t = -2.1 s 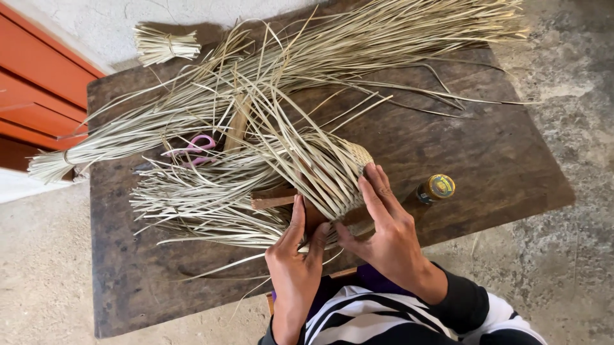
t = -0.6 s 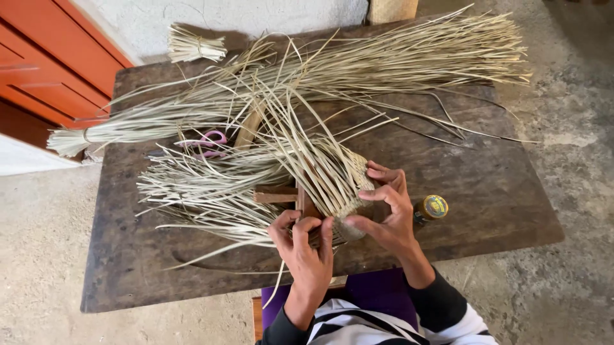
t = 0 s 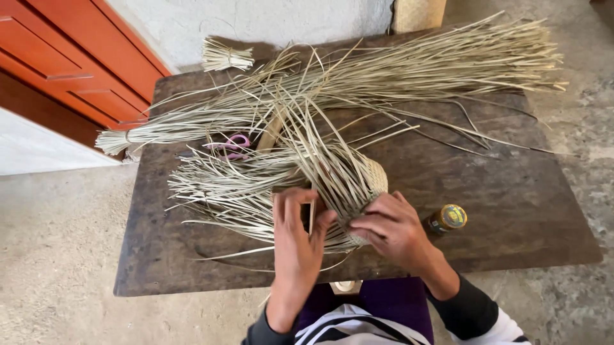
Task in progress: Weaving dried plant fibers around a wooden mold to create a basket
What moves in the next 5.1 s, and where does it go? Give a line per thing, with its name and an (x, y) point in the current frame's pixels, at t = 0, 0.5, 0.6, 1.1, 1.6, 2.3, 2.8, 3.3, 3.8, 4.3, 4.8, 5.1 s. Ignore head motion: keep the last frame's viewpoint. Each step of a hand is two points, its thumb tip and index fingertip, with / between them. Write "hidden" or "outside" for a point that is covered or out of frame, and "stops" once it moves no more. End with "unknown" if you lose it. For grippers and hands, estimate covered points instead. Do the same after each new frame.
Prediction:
left hand: (331, 212)/(316, 196) (323, 230)/(329, 225) (323, 229)/(329, 224) (329, 229)/(327, 225) (346, 244)/(339, 233) (299, 237)/(305, 237) (213, 204)/(211, 204) (333, 227)/(333, 230) (318, 223)/(311, 214) (305, 235)/(307, 238) (296, 229)/(301, 232) (330, 231)/(328, 230)
right hand: (351, 226)/(357, 224) (344, 222)/(342, 219) (343, 222)/(342, 220) (350, 215)/(342, 222) (350, 216)/(344, 223) (341, 220)/(342, 225) (341, 220)/(344, 225) (354, 216)/(351, 228) (350, 216)/(345, 223) stops

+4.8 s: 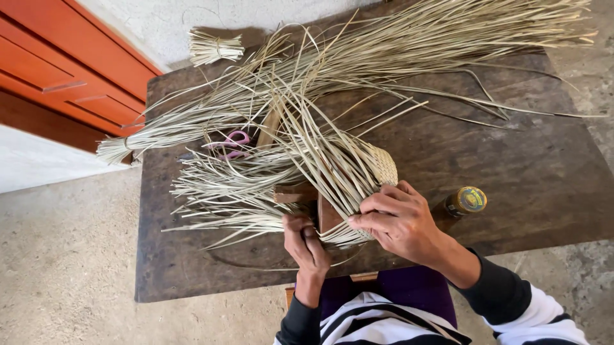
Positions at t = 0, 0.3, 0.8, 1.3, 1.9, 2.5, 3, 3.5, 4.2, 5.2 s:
partly woven straw basket on wooden mold: (354, 191) (352, 189) (350, 192) (350, 193) (351, 198) (347, 203) (357, 194) (357, 195) (355, 195) (346, 198)
left hand: (303, 229)/(309, 230) (339, 230)/(336, 230) (333, 214)/(302, 192) (332, 217)/(311, 185) (324, 237)/(312, 184) (318, 232)/(313, 167) (342, 218)/(343, 225) (341, 215)/(343, 224) (335, 220)/(343, 228) (335, 221)/(310, 190)
right hand: (349, 218)/(355, 226) (353, 218)/(351, 221) (383, 179)/(379, 167) (331, 160)/(341, 154) (306, 171)/(316, 154) (290, 126)/(267, 83) (376, 174)/(372, 177) (362, 169)/(361, 170) (364, 170)/(369, 175) (343, 225)/(352, 201)

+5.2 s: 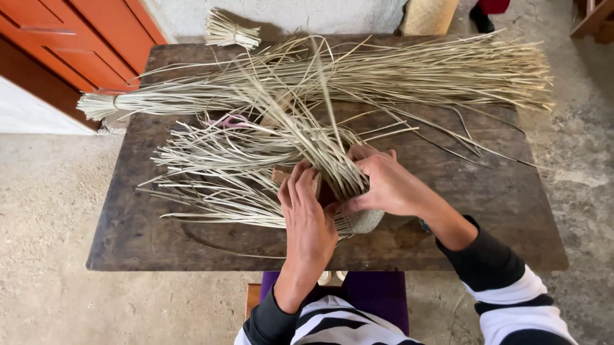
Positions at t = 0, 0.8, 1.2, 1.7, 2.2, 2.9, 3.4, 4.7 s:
partly woven straw basket on wooden mold: (347, 190) (341, 187) (349, 187) (342, 189) (345, 187) (340, 178) (340, 184) (336, 181)
right hand: (340, 213)/(352, 193) (345, 217)/(365, 204) (349, 221)/(358, 217) (568, 314)/(607, 281) (514, 292)/(514, 283) (380, 195)/(382, 196) (308, 178)/(291, 146) (384, 119)/(386, 107)

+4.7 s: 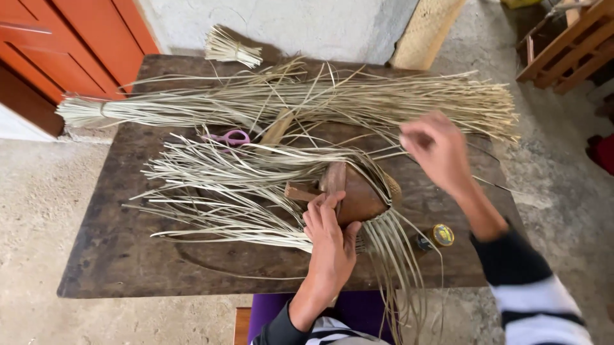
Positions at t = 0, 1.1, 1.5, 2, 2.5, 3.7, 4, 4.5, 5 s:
right hand: (399, 143)/(401, 132) (393, 245)/(390, 193) (389, 213)/(388, 186) (400, 242)/(397, 235) (411, 243)/(409, 229) (375, 226)/(360, 221) (365, 238)/(364, 238) (377, 234)/(357, 235) (367, 240)/(360, 236)

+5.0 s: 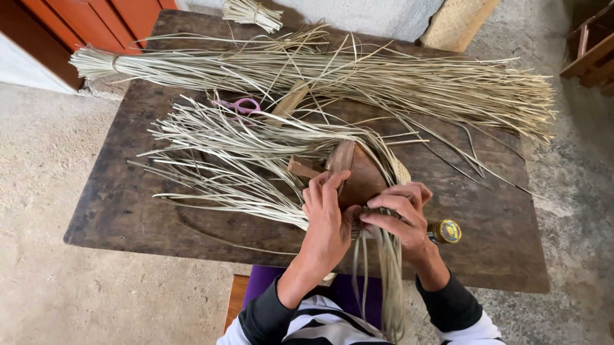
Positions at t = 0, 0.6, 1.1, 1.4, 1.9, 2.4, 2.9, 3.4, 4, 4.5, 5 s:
partly woven straw basket on wooden mold: (366, 184) (366, 185) (368, 183) (373, 187) (374, 190) (375, 187) (377, 187) (388, 183) (390, 185) (385, 184) (390, 184)
left hand: (356, 204)/(350, 177) (357, 208)/(349, 177) (353, 217)/(348, 169) (360, 209)/(353, 169) (368, 207)/(356, 171) (355, 211)/(353, 174) (367, 205)/(356, 167) (377, 213)/(356, 173) (391, 207)/(362, 172) (381, 204)/(366, 171) (371, 192)/(368, 168)
right hand: (366, 227)/(359, 222) (365, 207)/(363, 210) (375, 212)/(373, 212) (381, 199)/(380, 207) (371, 220)/(381, 228) (374, 196)/(373, 196) (375, 218)/(384, 216) (390, 196)/(379, 194) (389, 207)/(388, 207) (390, 210)/(393, 206) (399, 221)/(394, 217)

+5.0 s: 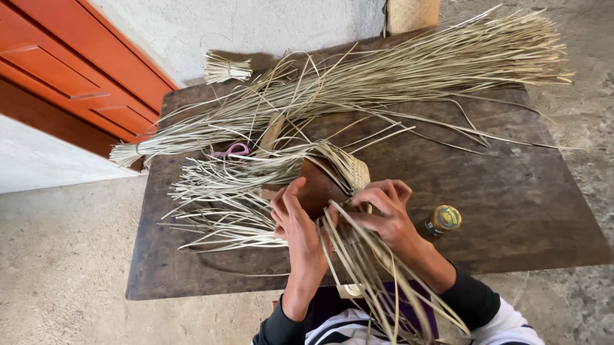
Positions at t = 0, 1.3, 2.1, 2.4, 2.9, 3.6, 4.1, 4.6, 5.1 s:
partly woven straw basket on wooden mold: (332, 192) (335, 191) (334, 187) (331, 186) (334, 191) (320, 212) (340, 197) (329, 197) (311, 200)
left hand: (316, 204)/(306, 183) (292, 198)/(311, 182) (302, 191)/(312, 175) (316, 220)/(326, 178) (332, 204)/(351, 194) (294, 121)/(292, 125) (273, 92)/(269, 97) (255, 99)/(230, 100) (350, 247)/(348, 210)
right hand: (348, 225)/(347, 221) (350, 204)/(346, 202) (353, 211)/(352, 210) (342, 181)/(348, 180) (368, 218)/(360, 209) (348, 260)/(388, 236) (469, 325)/(464, 300) (533, 306)/(553, 294) (352, 190)/(346, 187)

